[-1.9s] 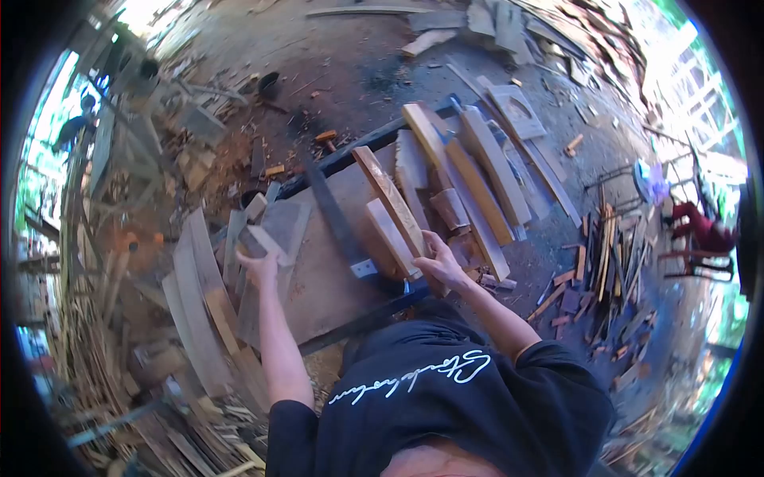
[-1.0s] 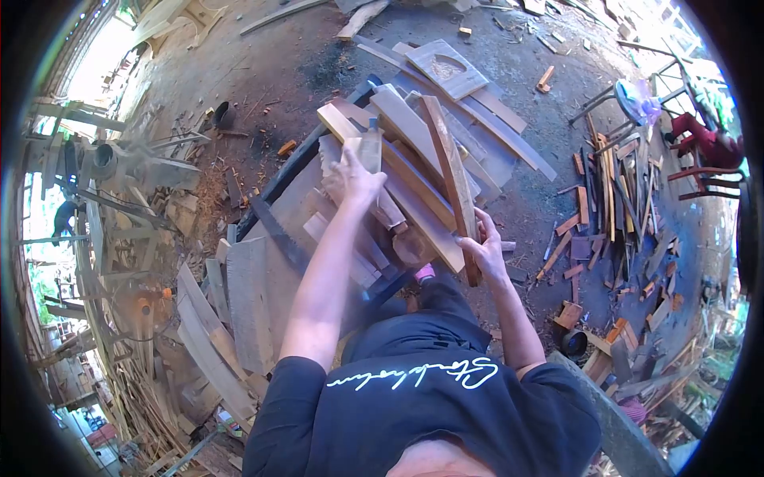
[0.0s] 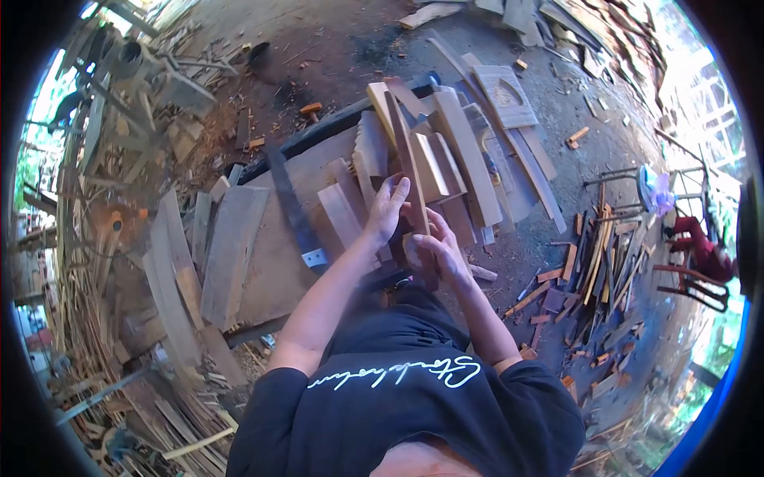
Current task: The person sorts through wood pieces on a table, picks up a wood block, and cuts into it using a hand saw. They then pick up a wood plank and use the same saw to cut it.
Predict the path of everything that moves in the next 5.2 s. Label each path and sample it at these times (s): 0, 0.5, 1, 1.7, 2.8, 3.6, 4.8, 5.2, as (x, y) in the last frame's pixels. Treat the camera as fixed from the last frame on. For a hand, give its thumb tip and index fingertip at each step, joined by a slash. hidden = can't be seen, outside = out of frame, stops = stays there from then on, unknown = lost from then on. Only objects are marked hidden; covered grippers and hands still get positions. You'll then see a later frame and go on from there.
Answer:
short pale wood block: (427, 167) (427, 167) (427, 167) (427, 167) (427, 167) (420, 161) (238, 253) (222, 235)
long reddish-brown wood plank: (411, 181) (338, 198) (275, 232) (243, 242) (243, 245) (243, 245) (232, 261) (225, 259)
left hand: (406, 181)/(407, 176) (326, 195)/(339, 193) (254, 227)/(263, 222) (225, 237)/(223, 244) (241, 233)/(217, 241) (242, 234)/(216, 240) (209, 260)/(205, 250) (224, 247)/(201, 229)
right hand: (418, 237)/(420, 208) (348, 250)/(362, 215) (375, 240)/(378, 240) (416, 219)/(431, 213) (336, 252)/(335, 245) (404, 184)/(430, 157) (217, 273)/(239, 257) (218, 255)/(234, 235)

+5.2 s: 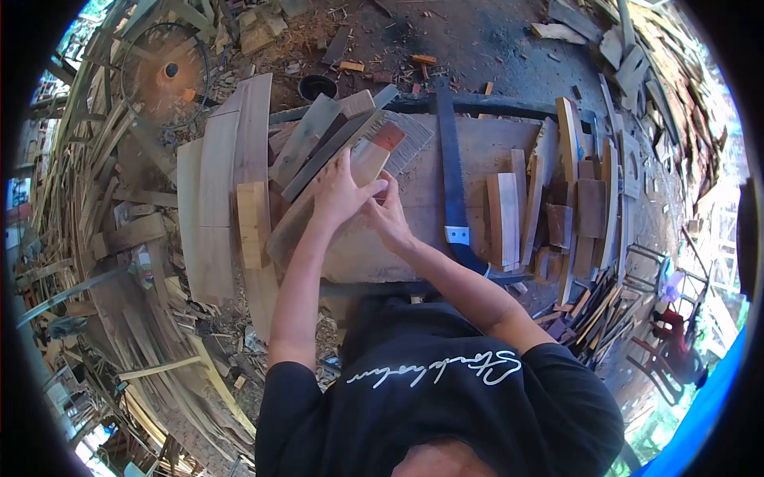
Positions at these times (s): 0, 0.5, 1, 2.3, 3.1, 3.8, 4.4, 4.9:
short pale wood block: (366, 167) (364, 166) (368, 169) (370, 171) (352, 183) (359, 178) stops
left hand: (379, 187)/(342, 147) (370, 181)/(352, 146) (372, 184)/(359, 147) (372, 190)/(346, 138) (343, 215)/(316, 194) (350, 234)/(318, 219) (352, 229)/(338, 223) (372, 140)/(361, 148)
right hand: (361, 193)/(382, 173) (434, 240)/(442, 221) (457, 251)/(474, 232) (399, 184)/(366, 136) (383, 185)/(353, 157) (415, 202)/(403, 152) (463, 249)/(470, 228) (456, 260)/(471, 239)

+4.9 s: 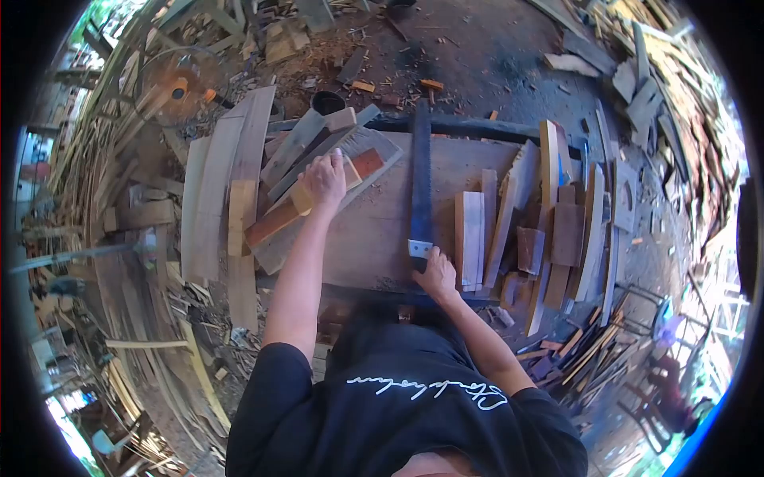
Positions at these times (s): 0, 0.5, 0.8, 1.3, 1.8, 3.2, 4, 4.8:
hand saw with dark handle: (421, 197) (426, 181) (371, 193) (363, 190) (357, 183) (349, 166) (375, 214) (378, 215)
right hand: (416, 273)/(433, 255) (421, 251)/(436, 245) (403, 261)/(406, 244) (386, 246)/(395, 240) (386, 237)/(390, 231) (377, 217)/(381, 214) (407, 271)/(409, 263) (411, 266)/(413, 260)

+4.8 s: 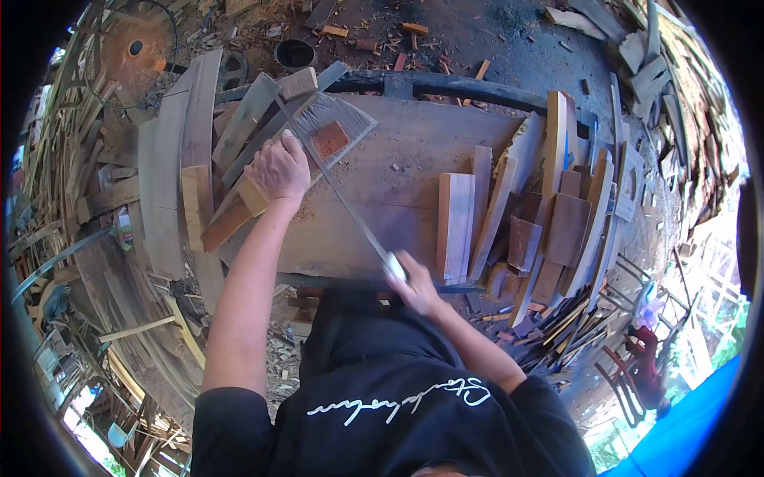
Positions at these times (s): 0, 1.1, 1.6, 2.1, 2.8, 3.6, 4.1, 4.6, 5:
short pale wood block: (270, 181) (270, 183) (270, 182) (269, 183) (271, 176) (278, 171) (292, 167) (461, 207) (470, 237)
hand saw with dark handle: (346, 205) (341, 196) (328, 174) (318, 162) (351, 209) (393, 241) (490, 239) (541, 258) (562, 252)
left hand: (287, 134)/(285, 148) (288, 134)/(286, 148) (288, 132)/(285, 145) (287, 134)/(285, 145) (286, 133)/(283, 148) (282, 132)/(282, 143) (312, 190)/(281, 147) (480, 245)/(453, 207) (476, 262)/(475, 226)
right hand: (386, 275)/(388, 262) (380, 260)/(386, 252) (365, 234)/(372, 231) (356, 224)/(367, 223) (394, 277)/(397, 269) (444, 311)/(435, 303) (501, 324)/(489, 322) (514, 342)/(509, 334) (521, 348)/(538, 333)

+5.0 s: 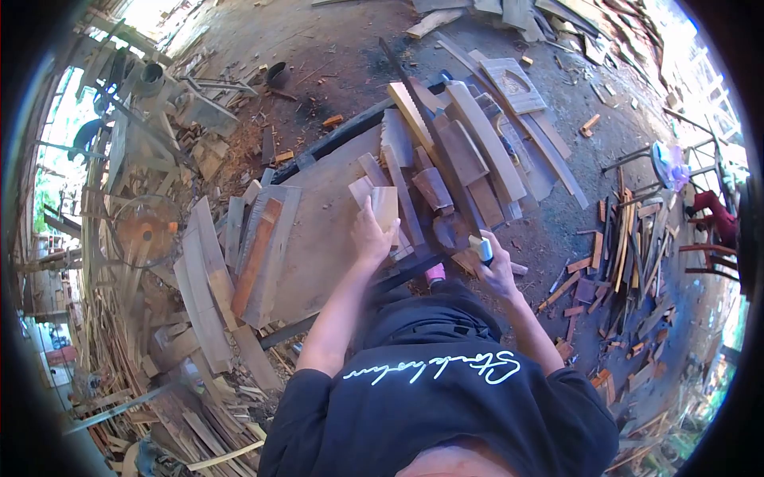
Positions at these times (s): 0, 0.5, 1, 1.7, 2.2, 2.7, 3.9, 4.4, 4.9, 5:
hand saw with dark handle: (444, 165) (347, 190) (321, 209) (336, 214) stops
left hand: (394, 223)/(364, 197) (301, 269)/(297, 268) (268, 232)/(256, 226) (329, 347)/(328, 349) (330, 362)/(329, 362) (371, 300)/(385, 299) (337, 325)/(345, 336) (257, 235)/(246, 232) (262, 256)/(250, 245) (262, 254)/(250, 243)
right hand: (467, 256)/(475, 234) (390, 247)/(400, 248) (340, 261)/(348, 262) (438, 318)/(438, 319) (435, 321)/(437, 322) (376, 300)/(377, 291) (371, 305)/(375, 304) (361, 274)/(381, 260) stops

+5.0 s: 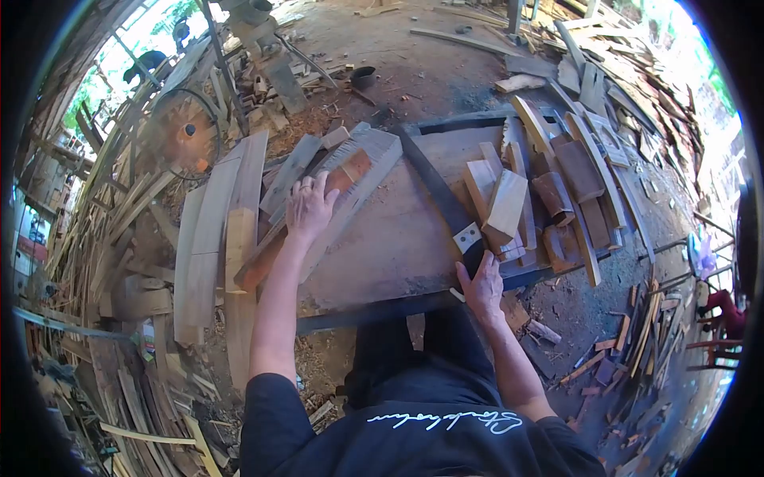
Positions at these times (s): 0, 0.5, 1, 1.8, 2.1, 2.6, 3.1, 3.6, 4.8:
hand saw with dark handle: (439, 194) (439, 194) (438, 198) (382, 195) (376, 202) (376, 214) (365, 203) (363, 198) (362, 197)
left hand: (338, 194)/(328, 173) (350, 171)/(331, 172) (357, 195)/(339, 169) (329, 169)/(327, 177) stops
right hand: (459, 265)/(487, 252) (459, 266)/(488, 253) (455, 271)/(478, 259) (420, 282)/(430, 274) (413, 283)/(422, 273) (416, 287)/(425, 275) (400, 256)/(411, 250) (399, 245)/(411, 243) (395, 246)/(406, 241)

